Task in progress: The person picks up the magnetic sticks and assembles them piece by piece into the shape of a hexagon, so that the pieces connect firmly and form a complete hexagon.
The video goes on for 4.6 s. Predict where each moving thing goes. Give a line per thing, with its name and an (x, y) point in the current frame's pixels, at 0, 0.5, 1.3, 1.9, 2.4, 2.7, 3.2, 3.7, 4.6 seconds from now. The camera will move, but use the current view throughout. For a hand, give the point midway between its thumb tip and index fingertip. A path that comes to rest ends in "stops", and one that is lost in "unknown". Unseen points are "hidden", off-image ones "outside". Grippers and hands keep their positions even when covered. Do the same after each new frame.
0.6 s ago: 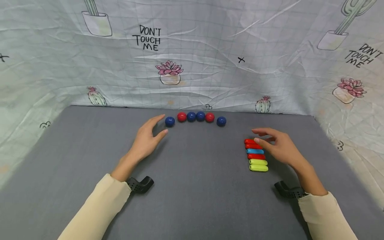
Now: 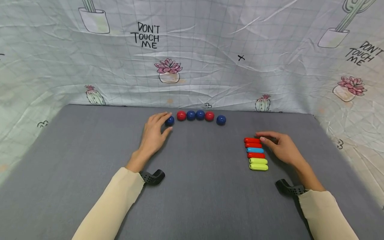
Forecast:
dark blue magnetic ball: (170, 121) (170, 125) (170, 126) (169, 126) (169, 125) (169, 126) (180, 134) (184, 146) (188, 152)
red magnetic stick: (252, 140) (252, 140) (252, 140) (253, 140) (253, 139) (256, 135) (241, 132) (215, 140) (203, 150)
left hand: (170, 121) (172, 125) (171, 125) (172, 125) (172, 125) (171, 125) (181, 134) (187, 145) (191, 153)
right hand: (258, 137) (258, 138) (256, 138) (257, 138) (257, 137) (259, 133) (245, 131) (217, 139) (205, 148)

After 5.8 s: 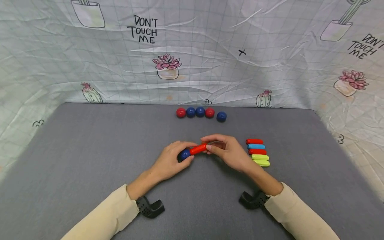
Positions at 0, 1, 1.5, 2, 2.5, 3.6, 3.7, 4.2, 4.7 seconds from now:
red magnetic stick: (199, 149) (194, 145) (193, 144) (191, 147) stops
dark blue magnetic ball: (221, 117) (221, 117) (222, 117) (220, 121) (218, 126) (206, 140) (206, 141) stops
right hand: (204, 143) (220, 113) (218, 116) (217, 119) (214, 125) (203, 142) stops

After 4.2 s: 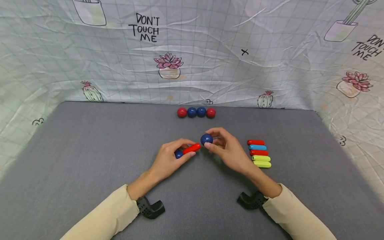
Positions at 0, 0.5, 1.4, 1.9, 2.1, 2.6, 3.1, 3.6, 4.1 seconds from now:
dark blue magnetic ball: (179, 155) (179, 155) (176, 170) (179, 169) (180, 169) (180, 172) stops
red magnetic stick: (191, 149) (191, 149) (184, 158) stops
dark blue magnetic ball: (206, 140) (204, 142) (194, 143) (188, 138) stops
red magnetic stick: (256, 142) (256, 142) (256, 142) (256, 142) (256, 142) (255, 142) (255, 141) (254, 137) (240, 134)
left hand: (194, 150) (194, 150) (191, 144) (188, 140) stops
right hand: (205, 140) (203, 141) (211, 138) (244, 134) (253, 134) (256, 140) (256, 141) (254, 135) (240, 133)

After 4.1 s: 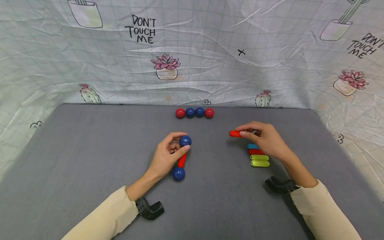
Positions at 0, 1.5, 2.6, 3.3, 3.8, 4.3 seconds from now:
dark blue magnetic ball: (178, 174) (178, 175) (186, 183) (189, 184) stops
red magnetic stick: (182, 159) (182, 161) (183, 166) stops
dark blue magnetic ball: (185, 141) (186, 143) (179, 149) (176, 151) stops
red magnetic stick: (237, 134) (202, 140) (192, 140) (188, 140) stops
right hand: (238, 133) (203, 137) (195, 135) (206, 113) (208, 110) (208, 116)

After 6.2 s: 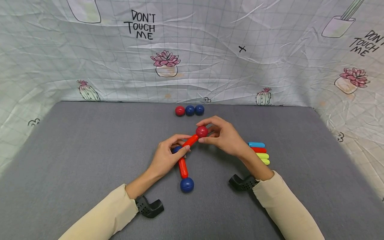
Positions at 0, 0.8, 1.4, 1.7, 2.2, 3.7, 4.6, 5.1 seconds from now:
dark blue magnetic ball: (187, 185) (210, 190) stops
red magnetic stick: (183, 169) (196, 179) (198, 180) stops
dark blue magnetic ball: (176, 151) (184, 168) (184, 171) stops
red magnetic stick: (191, 141) (187, 153) (186, 155) stops
red magnetic ball: (202, 132) (190, 137) stops
light blue magnetic stick: (257, 145) (257, 145) (257, 145) (257, 145) (257, 144) (235, 136) (210, 138) (206, 139)
right hand: (198, 133) (191, 137) (232, 131) (248, 134) (259, 141) (236, 136) (211, 138) (207, 138)

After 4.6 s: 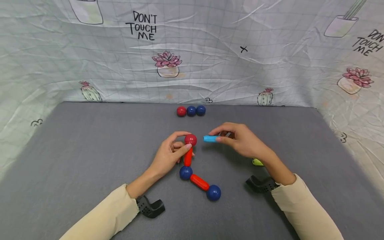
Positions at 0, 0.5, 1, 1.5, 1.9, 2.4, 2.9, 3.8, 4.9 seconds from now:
dark blue magnetic ball: (186, 173) (185, 172) (185, 173) (184, 174) (182, 175) (181, 176) (180, 179) (179, 183) (180, 183)
red magnetic stick: (188, 157) (188, 157) (187, 157) (185, 158) (184, 159) (183, 160) (181, 163) (179, 166) (178, 167)
red magnetic ball: (190, 140) (190, 140) (190, 140) (188, 142) (186, 142) (183, 142) (180, 145) (176, 148) (175, 148)
light blue magnetic stick: (212, 139) (208, 139) (203, 140) (199, 141) (197, 141) (194, 141) (193, 142) (189, 144) (190, 143)
right hand: (212, 138) (209, 139) (205, 140) (203, 140) (202, 141) (199, 140) (196, 139) (203, 110) (199, 114)

